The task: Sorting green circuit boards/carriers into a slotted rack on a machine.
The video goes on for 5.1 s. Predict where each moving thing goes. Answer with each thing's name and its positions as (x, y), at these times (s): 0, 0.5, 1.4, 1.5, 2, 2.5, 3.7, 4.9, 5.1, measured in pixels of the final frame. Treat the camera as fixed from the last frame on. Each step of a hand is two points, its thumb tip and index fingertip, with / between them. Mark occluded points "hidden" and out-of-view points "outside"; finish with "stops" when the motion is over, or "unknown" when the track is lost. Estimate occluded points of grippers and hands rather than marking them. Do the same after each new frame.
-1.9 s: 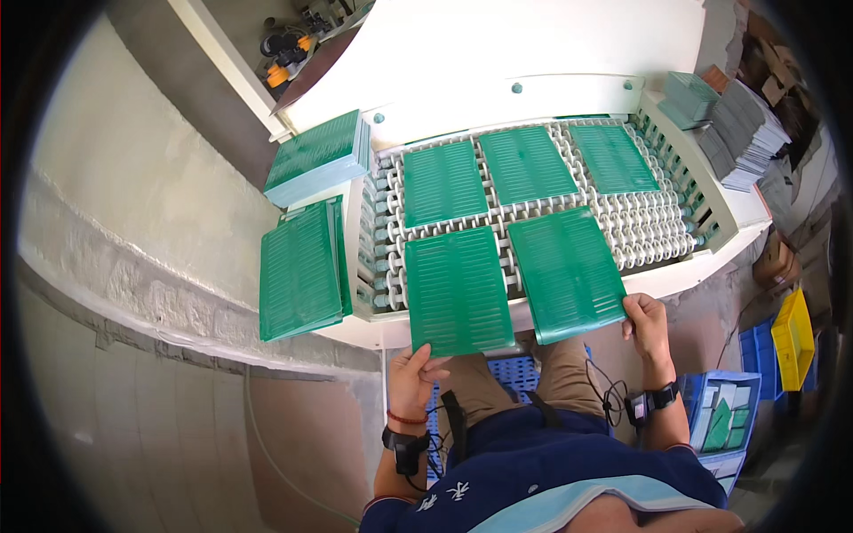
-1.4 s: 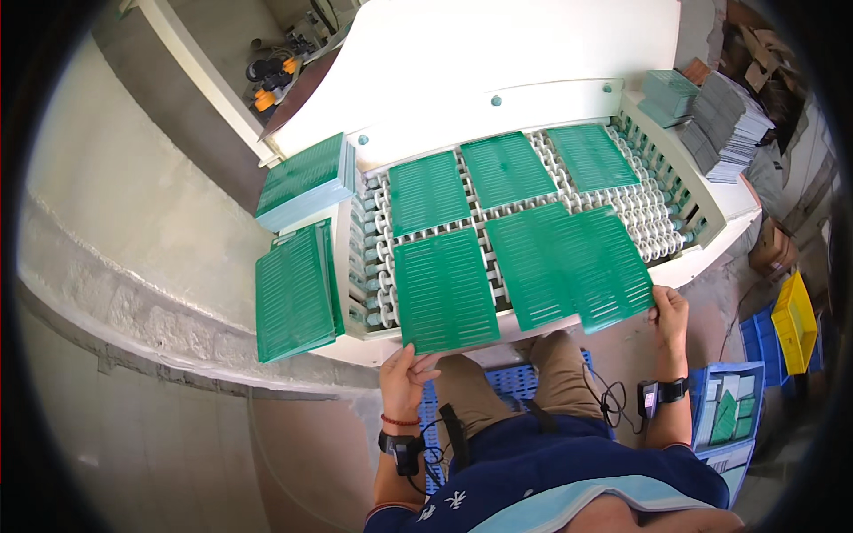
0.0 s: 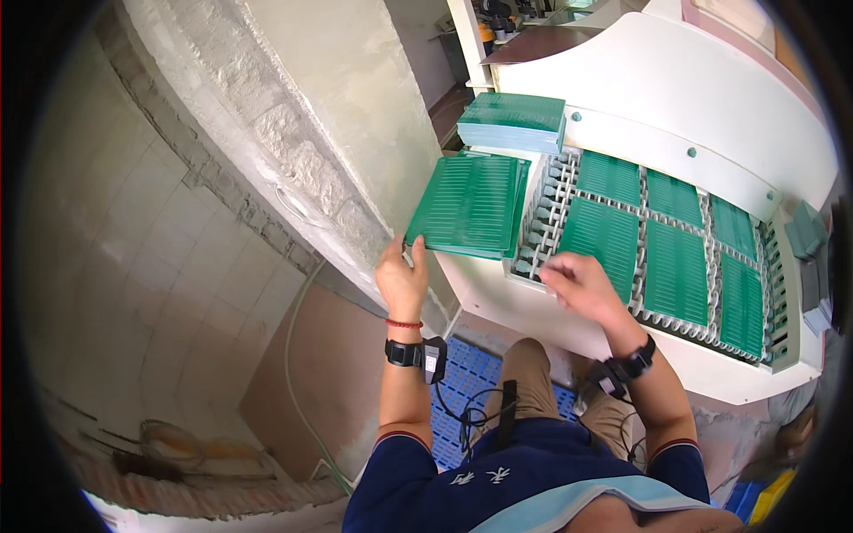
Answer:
green slotted circuit board: hidden hidden (500, 222) (512, 229) (619, 307) (615, 316) (624, 193) stops
green slotted circuit board: hidden hidden (517, 220) (529, 228) (666, 297) (661, 307) (718, 231) stops
green slotted circuit board: (465, 204) (468, 204) (519, 218) (532, 224) (643, 302) (643, 314) (760, 269) stops
left hand: (419, 243)/(404, 241) (444, 250)/(425, 246) (461, 280)/(444, 268) (446, 285)/(450, 276) (548, 351)/(566, 341) (534, 352)/(551, 345) (510, 332)/(519, 337) (516, 343)/(524, 348) (516, 346)/(524, 351)
right hand: (546, 275)/(547, 283) (514, 241)/(531, 243) (558, 252)/(556, 252) (571, 261)/(568, 260) (636, 373)/(637, 364) (644, 377)/(640, 372) (755, 391)/(755, 389) (717, 460)/(713, 461) (720, 461)/(714, 458)

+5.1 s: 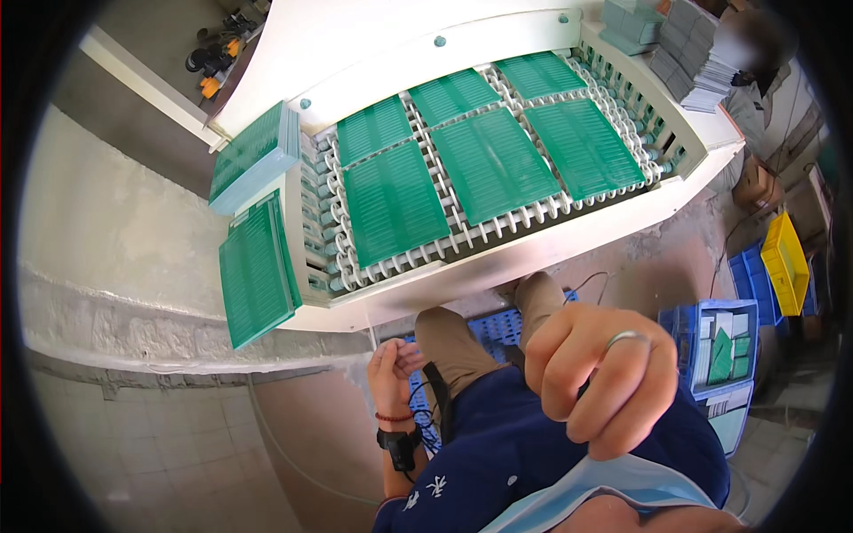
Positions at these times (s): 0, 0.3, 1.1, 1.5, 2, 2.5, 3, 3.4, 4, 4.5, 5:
left hand: (390, 349)/(401, 347) (392, 350)/(404, 348) (393, 348)/(405, 346) (403, 351)/(413, 350) (408, 342)/(419, 341) (346, 393)/(360, 386) (338, 416)/(351, 408) (342, 416)/(354, 406) (346, 413)/(358, 405) (347, 409)/(360, 404) (352, 407)/(365, 401)
right hand: (612, 452)/(597, 454) (597, 490)/(605, 490) (597, 460)/(591, 466) (590, 419)/(582, 423) (660, 414)/(596, 435) outside outside outside outside outside outside

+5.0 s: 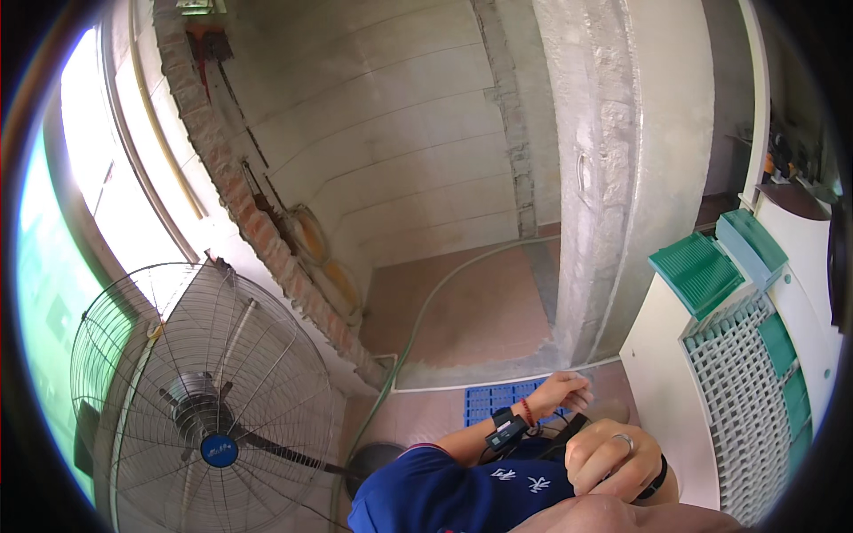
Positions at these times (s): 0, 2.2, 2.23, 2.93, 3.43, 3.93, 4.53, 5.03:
green slotted circuit board: hidden (703, 276) (702, 281) (734, 381) (763, 347) stops
green slotted circuit board: hidden (709, 270) (709, 274) (753, 426) (763, 448) (791, 374) stops
green slotted circuit board: hidden hidden hidden (699, 270) (699, 270) (700, 271) (722, 305) hidden
left hand: (587, 381)/(589, 392) (658, 300)/(653, 300) (656, 301)/(652, 306) (690, 377)/(689, 387) (688, 363)/(680, 361) (670, 284)/(657, 263) (668, 321)/(667, 295) (642, 359)/(646, 342)
right hand: (594, 509)/(594, 501) (715, 340)/(709, 346) (716, 346)/(709, 351) (726, 503)/(721, 500) (736, 529)/(735, 532) (714, 430)/(713, 433) (739, 349)/(731, 355) unknown

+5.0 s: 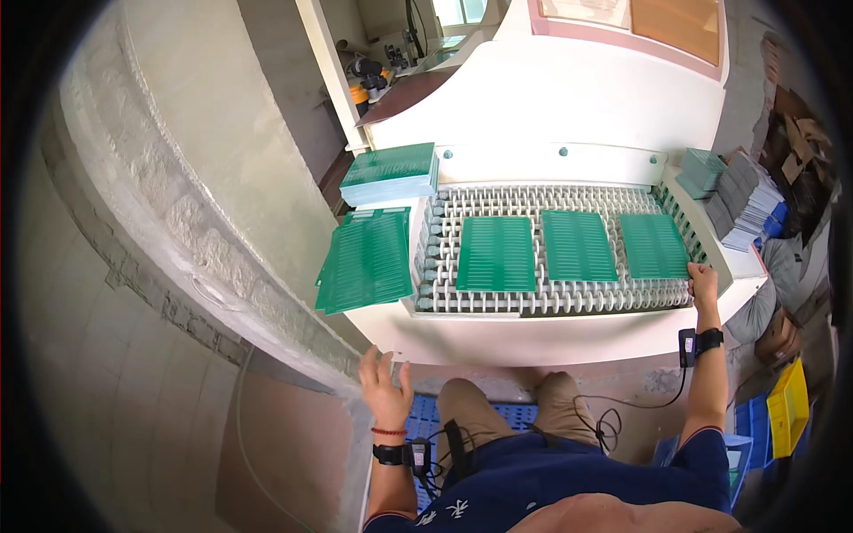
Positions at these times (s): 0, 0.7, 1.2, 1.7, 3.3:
green slotted circuit board: hidden hidden (370, 262) (380, 262) (496, 295)
green slotted circuit board: hidden hidden (371, 262) (378, 263) (592, 291)
green slotted circuit board: (367, 263) (367, 263) (372, 260) (378, 262) (597, 292)
left hand: (406, 370)/(392, 359) (339, 338)/(323, 332) (331, 304)/(339, 307) (358, 308)/(349, 314) (455, 342)/(468, 340)
right hand: (692, 265)/(689, 273) (514, 323)/(512, 316) (412, 277)/(420, 291) (424, 279)/(440, 287) (633, 329)/(627, 329)

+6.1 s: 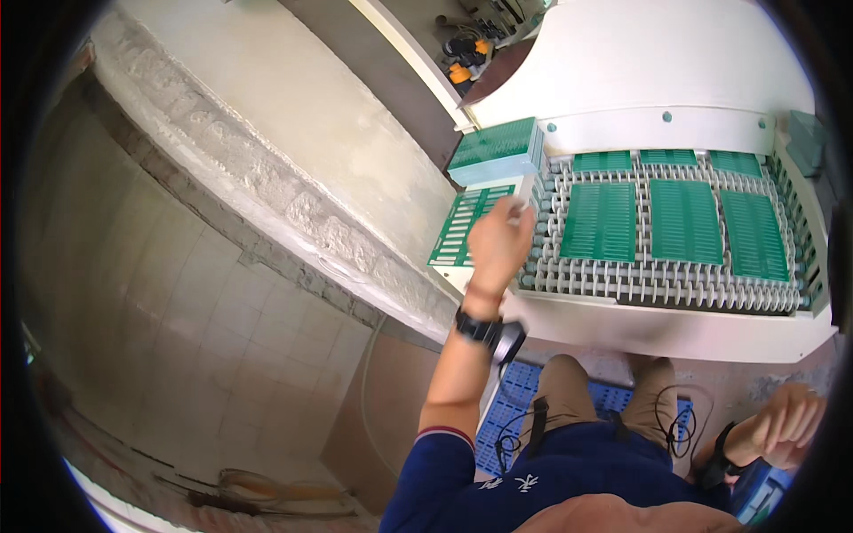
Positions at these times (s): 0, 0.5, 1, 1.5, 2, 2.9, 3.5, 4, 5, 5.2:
stack of green circuit boards: (493, 144) (478, 150) (487, 151) (491, 151) (477, 158) (465, 234) stops
left hand: (529, 214)/(519, 211) (516, 153)/(512, 157) (503, 173)/(502, 172) (491, 157)/(495, 165) (457, 179)/(465, 183) (426, 274)/(442, 273) (441, 379)/(449, 379) (421, 429)/(430, 427) (460, 395)/(466, 400) (474, 375)/(482, 381)

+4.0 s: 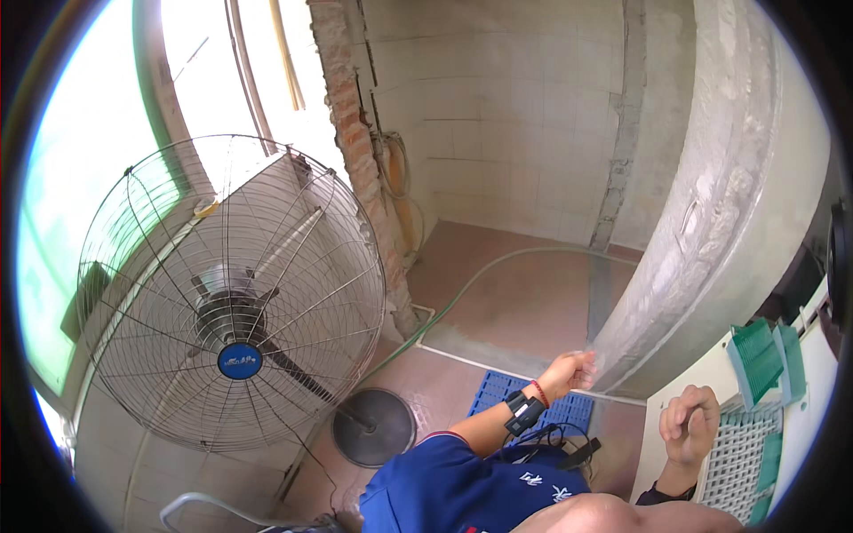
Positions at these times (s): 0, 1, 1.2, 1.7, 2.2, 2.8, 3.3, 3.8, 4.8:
left hand: (592, 356)/(593, 364) (623, 385)/(619, 392) (641, 395)/(637, 404) (633, 400)/(629, 410) (629, 406)/(624, 415) (629, 409)/(624, 416) (632, 412)/(628, 420) (630, 425)/(625, 433) (630, 418)/(626, 429)
right hand: (703, 421)/(691, 412) outside outside outside outside unknown

